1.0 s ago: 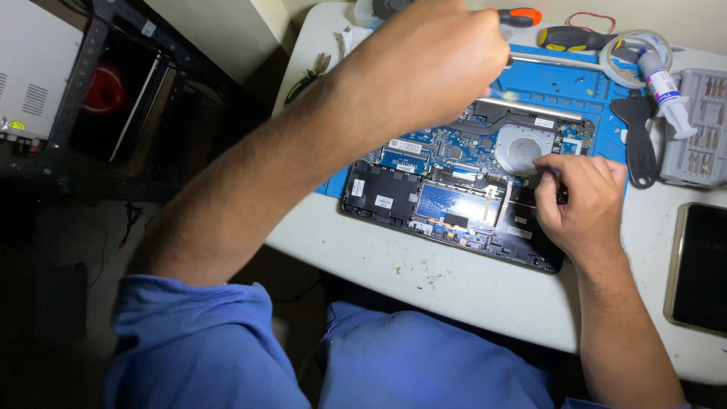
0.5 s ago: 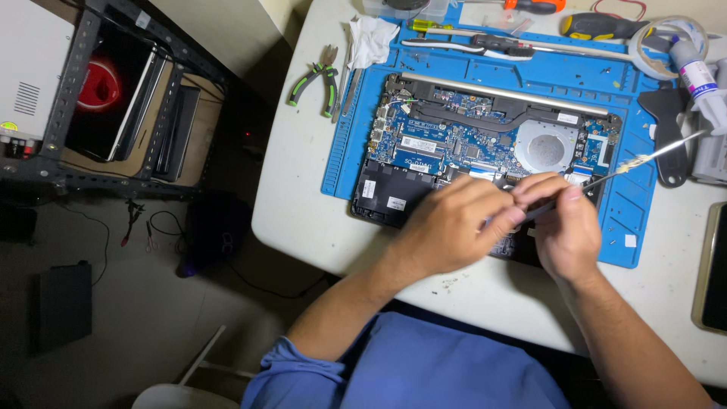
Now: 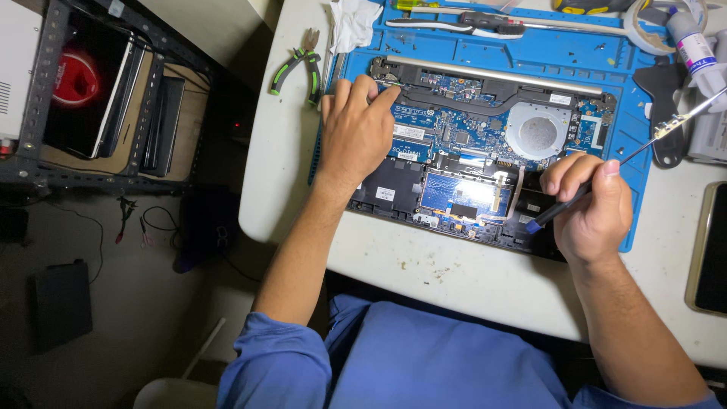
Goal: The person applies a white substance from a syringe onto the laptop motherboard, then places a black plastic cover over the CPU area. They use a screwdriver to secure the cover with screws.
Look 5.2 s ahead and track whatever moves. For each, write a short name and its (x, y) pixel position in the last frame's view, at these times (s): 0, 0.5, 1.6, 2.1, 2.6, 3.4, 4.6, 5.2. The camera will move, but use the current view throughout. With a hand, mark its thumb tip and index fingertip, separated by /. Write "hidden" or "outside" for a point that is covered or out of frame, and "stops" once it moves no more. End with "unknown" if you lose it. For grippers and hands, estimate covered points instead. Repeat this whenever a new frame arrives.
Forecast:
black precision screwdriver with blue cap: (622, 162) (626, 160) (549, 194) (517, 191) (518, 186) (516, 187) (513, 193) (494, 191)
left hand: (378, 109)/(395, 93) (373, 99)/(396, 89) (536, 233)/(521, 196) (501, 216)/(492, 205) (495, 211)/(489, 202) (490, 211)/(487, 206) (480, 212)/(485, 202) (459, 200)/(470, 199)
right hand: (614, 162)/(565, 199) (619, 159)/(569, 196) (551, 194)/(492, 165) (577, 168)/(576, 163) (565, 168)/(572, 161) (576, 163)/(571, 169) (595, 153)/(586, 156) (577, 153)/(569, 155)

